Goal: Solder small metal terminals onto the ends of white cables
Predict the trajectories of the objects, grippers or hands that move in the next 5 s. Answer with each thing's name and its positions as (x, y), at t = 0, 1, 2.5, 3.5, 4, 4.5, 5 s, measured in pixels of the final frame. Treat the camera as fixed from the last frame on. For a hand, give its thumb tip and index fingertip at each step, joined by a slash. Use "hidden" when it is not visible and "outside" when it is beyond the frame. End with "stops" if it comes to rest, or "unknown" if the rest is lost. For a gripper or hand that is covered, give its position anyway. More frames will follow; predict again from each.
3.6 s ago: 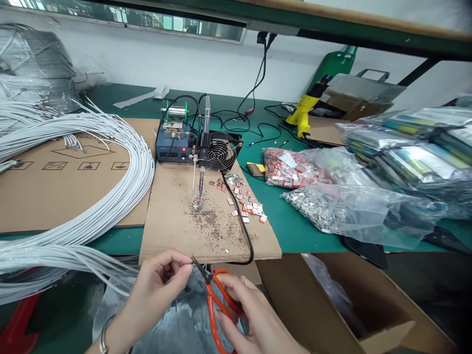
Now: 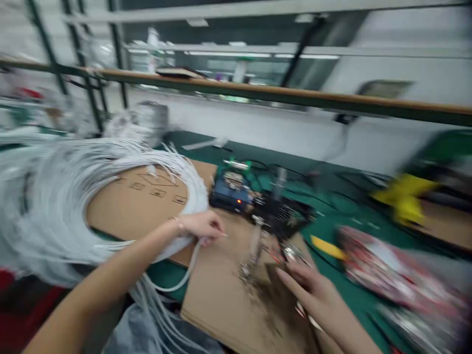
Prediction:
brown cleaning pad: hidden (275, 290) (330, 254) stops
white cable: (192, 264) (197, 264) (199, 264) (210, 280) stops
left hand: (231, 241)/(223, 243) (235, 241)/(224, 238) (238, 246)/(223, 247) (258, 273)/(247, 271) (259, 274)/(251, 277) (259, 275)/(251, 281) (260, 272)/(249, 277)

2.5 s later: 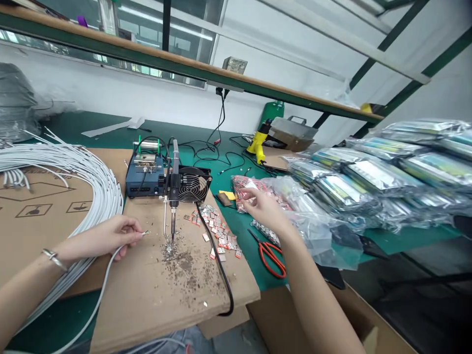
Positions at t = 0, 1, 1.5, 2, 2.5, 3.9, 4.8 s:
white cable: (105, 280) (119, 292) (124, 291) (121, 296) stops
left hand: (150, 234)/(140, 240) (169, 250)/(164, 251) (173, 249)/(169, 254) (174, 249)/(170, 257) (174, 246)/(168, 255) stops
right hand: (246, 202)/(240, 195) (205, 239)/(208, 241) (175, 245)/(175, 242) (174, 246)/(176, 245) (175, 244)/(177, 245) stops

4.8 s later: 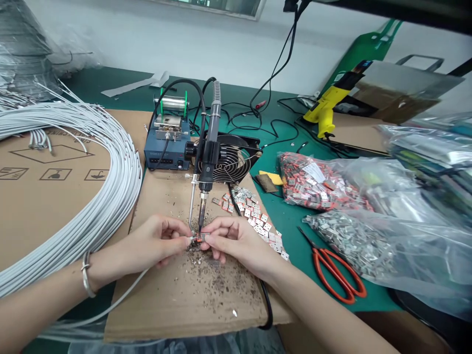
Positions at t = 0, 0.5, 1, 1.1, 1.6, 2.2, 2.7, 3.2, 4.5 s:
white cable: (130, 290) (127, 290) (126, 290) (125, 290) (125, 288) (123, 285) (123, 288) (122, 288) (119, 292)

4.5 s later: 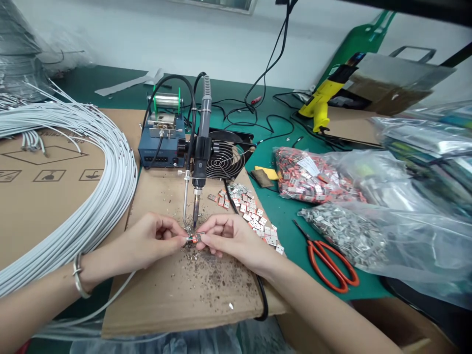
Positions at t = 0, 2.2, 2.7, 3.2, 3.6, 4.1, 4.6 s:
white cable: (119, 291) (151, 306) hidden hidden hidden hidden hidden
small metal terminal with orange end: (198, 237) (198, 296) hidden hidden hidden hidden hidden

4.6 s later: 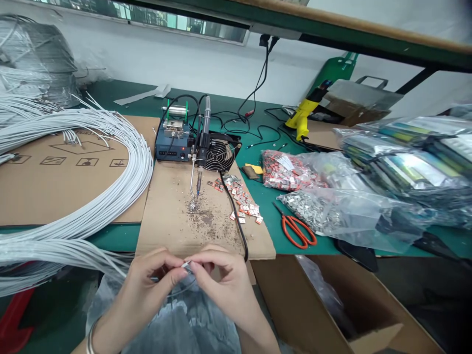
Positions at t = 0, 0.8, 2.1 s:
white cable: (184, 266) (183, 265) (182, 256)
left hand: (185, 267)/(185, 277) (188, 267)/(185, 274) (188, 261)/(176, 271)
right hand: (191, 262)/(183, 265) (185, 265)/(182, 265) (192, 248)/(193, 251)

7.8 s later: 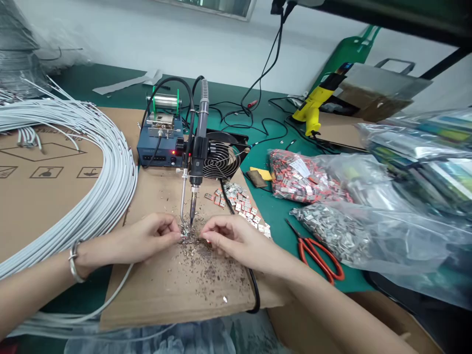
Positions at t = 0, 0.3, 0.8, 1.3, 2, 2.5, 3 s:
small metal terminal with orange end: (206, 237) (199, 232) stops
right hand: (202, 234)/(201, 240) (193, 230)/(191, 227) (191, 230)/(193, 229) stops

